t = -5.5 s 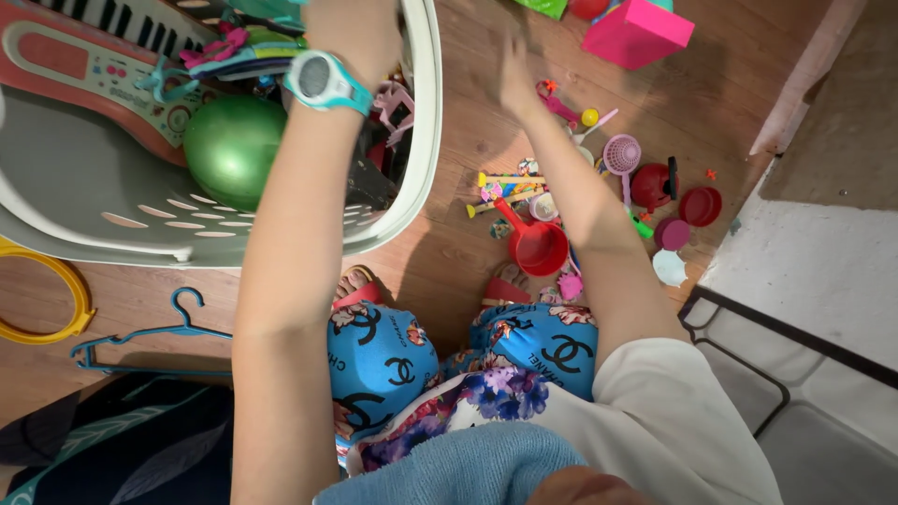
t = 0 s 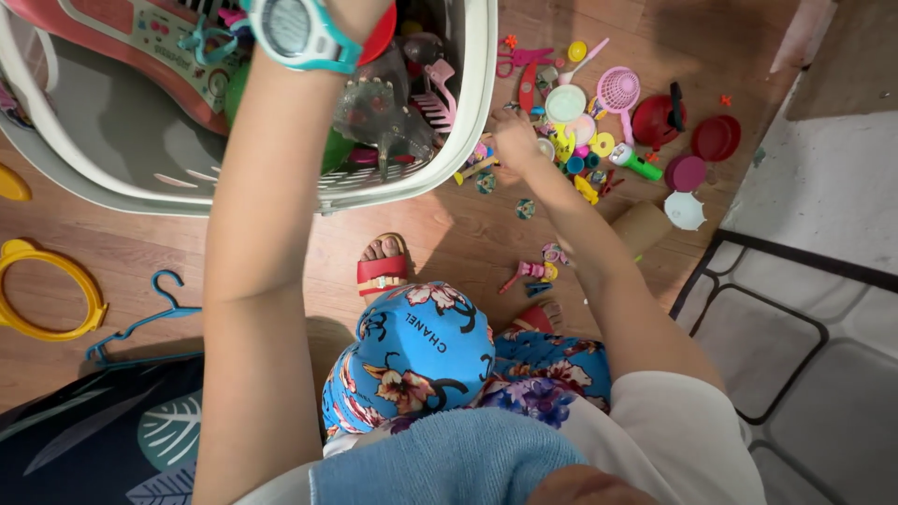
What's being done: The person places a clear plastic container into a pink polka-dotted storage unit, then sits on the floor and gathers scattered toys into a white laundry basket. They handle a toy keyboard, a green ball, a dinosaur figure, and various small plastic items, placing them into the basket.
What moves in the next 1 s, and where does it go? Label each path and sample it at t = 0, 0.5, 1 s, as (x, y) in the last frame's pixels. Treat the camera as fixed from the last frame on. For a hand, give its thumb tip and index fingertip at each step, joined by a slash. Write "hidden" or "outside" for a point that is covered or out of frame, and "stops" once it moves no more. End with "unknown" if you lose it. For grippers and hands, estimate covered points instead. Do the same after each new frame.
rainbow toy xylophone: (478, 157) (478, 129) (477, 49)
right hand: (487, 143)/(483, 124) (528, 38)/(534, 11) (497, 29)/outside

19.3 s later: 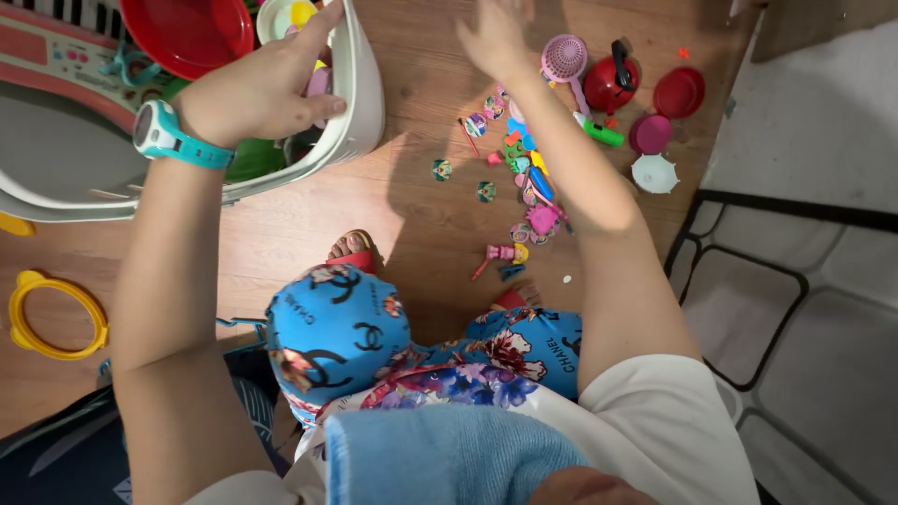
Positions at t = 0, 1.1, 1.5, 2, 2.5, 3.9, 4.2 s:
flat yellow plastic toy: (319, 66) (303, 36) (297, 35) (292, 44) (295, 48) (300, 31) hidden
round light pink toy case: hidden outside (299, 5) (304, 21) (293, 0) stops
left hand: (335, 106)/outside (355, 67)/(322, 17) (315, 75)/outside (336, 113)/(304, 40) (381, 111)/(330, 42) (313, 40)/outside (331, 23)/(311, 35)
right hand: (452, 21)/outside (411, 12)/outside (329, 53)/outside (338, 28)/outside (458, 137)/(466, 89) outside (466, 61)/(495, 23)

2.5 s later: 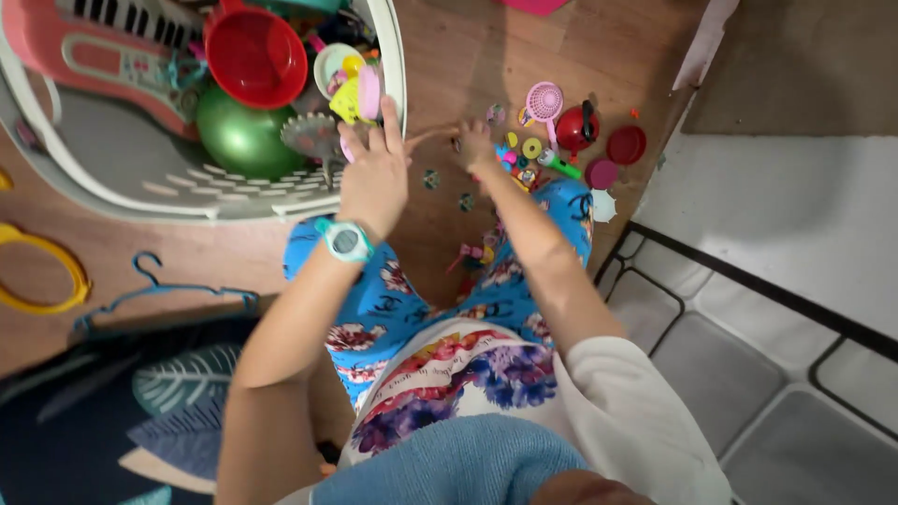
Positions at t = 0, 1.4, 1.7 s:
left hand: (406, 154)/(376, 100) (369, 105)/(336, 52) (377, 82)/(357, 86)
right hand: (447, 154)/(459, 114) (371, 69)/(367, 54) (467, 105)/(495, 81)

